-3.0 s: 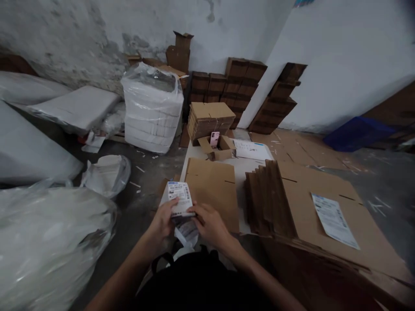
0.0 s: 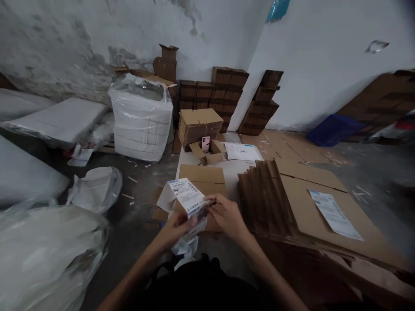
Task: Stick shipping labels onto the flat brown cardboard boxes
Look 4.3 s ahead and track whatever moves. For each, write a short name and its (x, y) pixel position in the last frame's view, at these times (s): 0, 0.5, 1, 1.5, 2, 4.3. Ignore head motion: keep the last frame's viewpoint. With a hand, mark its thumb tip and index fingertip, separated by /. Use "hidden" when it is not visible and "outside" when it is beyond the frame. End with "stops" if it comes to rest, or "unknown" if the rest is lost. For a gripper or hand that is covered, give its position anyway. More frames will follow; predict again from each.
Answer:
strip of white shipping labels: (186, 198) (157, 207) (175, 209) (166, 203) (188, 207) (172, 213)
flat brown cardboard box: (204, 188) (204, 188) (217, 191) (224, 193) (314, 202) (314, 202)
white shipping label: (189, 196) (205, 195) (219, 200) (227, 201) (318, 204) (318, 204)
white shipping label: hidden hidden hidden hidden (191, 206) (203, 204)
left hand: (194, 212)/(199, 207) (158, 207)/(161, 206) (177, 206)/(181, 208) (170, 201)/(172, 199) (203, 221)/(202, 208) (176, 207)/(177, 210)
right hand: (204, 210)/(200, 199) (210, 191)/(211, 187) (242, 195)/(244, 192) (262, 195)/(262, 196) (219, 208)/(214, 193) (215, 200)/(220, 197)

